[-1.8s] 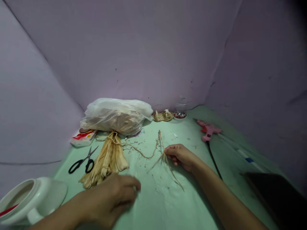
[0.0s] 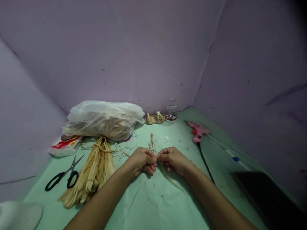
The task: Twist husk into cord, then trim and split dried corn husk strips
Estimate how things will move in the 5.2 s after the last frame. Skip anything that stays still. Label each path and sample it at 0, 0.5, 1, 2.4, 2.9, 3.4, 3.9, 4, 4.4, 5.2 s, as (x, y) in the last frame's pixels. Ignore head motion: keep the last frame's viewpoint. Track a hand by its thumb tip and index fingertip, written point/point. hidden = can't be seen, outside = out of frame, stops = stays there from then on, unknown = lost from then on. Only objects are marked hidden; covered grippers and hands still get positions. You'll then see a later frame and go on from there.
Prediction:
left hand: (157, 161)/(156, 158) (155, 161)/(155, 162) (154, 161)/(156, 162) (151, 162)/(152, 165) (153, 163)/(151, 145) (157, 164)/(158, 155) (154, 161)/(154, 164) (154, 161)/(152, 163) (154, 164)/(154, 165) (152, 163)/(151, 164)
right hand: (158, 158)/(157, 160) (158, 162)/(158, 164) (161, 163)/(159, 164) (156, 161)/(156, 161) (156, 162)/(155, 163) (156, 161)/(156, 162) (153, 159)/(155, 161) (154, 160)/(155, 162) (160, 160)/(158, 163) (158, 170)/(161, 177)

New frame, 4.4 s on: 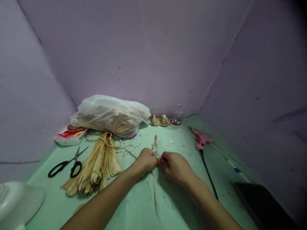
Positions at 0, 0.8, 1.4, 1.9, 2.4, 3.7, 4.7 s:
left hand: (158, 164)/(159, 165) (156, 163)/(157, 163) (155, 165)/(157, 166) (156, 168)/(157, 173) (156, 159)/(156, 154) (158, 165)/(156, 166) (158, 166)/(156, 166)
right hand: (164, 161)/(162, 164) (163, 170)/(166, 177) (160, 164)/(161, 164) (160, 164)/(160, 163) (161, 164)/(160, 164) (162, 166)/(161, 167) (186, 191)/(185, 196)

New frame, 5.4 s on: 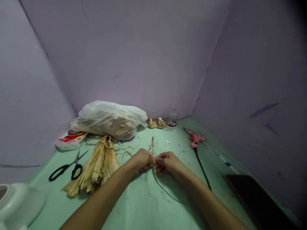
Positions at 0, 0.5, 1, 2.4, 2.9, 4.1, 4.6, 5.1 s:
left hand: (154, 163)/(154, 163) (152, 163)/(153, 166) (161, 176)/(161, 176) (154, 163)/(152, 162) (156, 164)/(154, 163) (156, 167)/(156, 169) (153, 160)/(158, 164) (157, 160)/(155, 163)
right hand: (156, 162)/(156, 163) (158, 163)/(158, 163) (158, 163)/(157, 163) (157, 167)/(156, 169) (162, 158)/(160, 159) (155, 161)/(156, 163) stops

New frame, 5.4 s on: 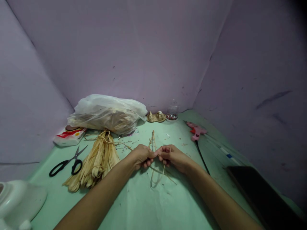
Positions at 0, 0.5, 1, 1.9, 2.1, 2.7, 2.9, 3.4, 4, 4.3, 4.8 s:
left hand: (162, 152)/(153, 157) (157, 155)/(154, 156) (156, 157)/(155, 156) (154, 157)/(155, 157) (154, 157)/(155, 158) (152, 159)/(153, 162) (158, 166)/(159, 169) (155, 156)/(159, 155) (155, 157)/(156, 158) (156, 157)/(156, 158) (155, 158)/(153, 158)
right hand: (156, 156)/(157, 156) (158, 157)/(158, 155) (162, 157)/(158, 157) (160, 151)/(158, 149) (156, 156)/(155, 157) (157, 157)/(158, 158) (158, 158)/(158, 157) (158, 156)/(157, 157) (156, 155)/(157, 157) (159, 157)/(157, 158) (160, 159)/(159, 162)

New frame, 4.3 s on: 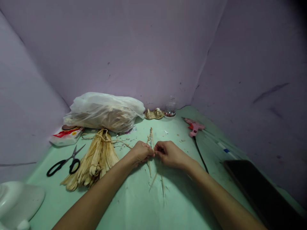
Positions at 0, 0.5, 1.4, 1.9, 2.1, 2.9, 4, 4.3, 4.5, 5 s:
left hand: (153, 154)/(153, 155) (153, 155)/(151, 155) (152, 156)/(153, 156) (150, 156)/(150, 159) (155, 162)/(155, 164) (154, 156)/(156, 158) (152, 157)/(152, 157) stops
right hand: (157, 154)/(154, 155) (158, 156)/(157, 158) (154, 155)/(153, 156) (155, 156)/(155, 156) (155, 156)/(154, 155) (154, 154)/(155, 155) (157, 154)/(154, 156) (159, 154)/(157, 156) (159, 156)/(158, 158) (160, 175)/(157, 178)

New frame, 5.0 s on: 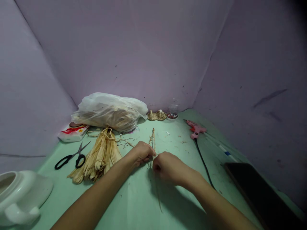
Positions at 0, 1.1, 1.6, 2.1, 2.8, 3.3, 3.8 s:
left hand: (155, 155)/(154, 155) (151, 157)/(152, 159) (156, 162)/(157, 165) (155, 156)/(157, 157) (153, 157)/(152, 157) stops
right hand: (161, 172)/(158, 175) (157, 157)/(157, 157) (157, 156)/(157, 156) (155, 155)/(156, 156) (156, 157)/(156, 161) (162, 154)/(162, 157) (157, 157)/(158, 157)

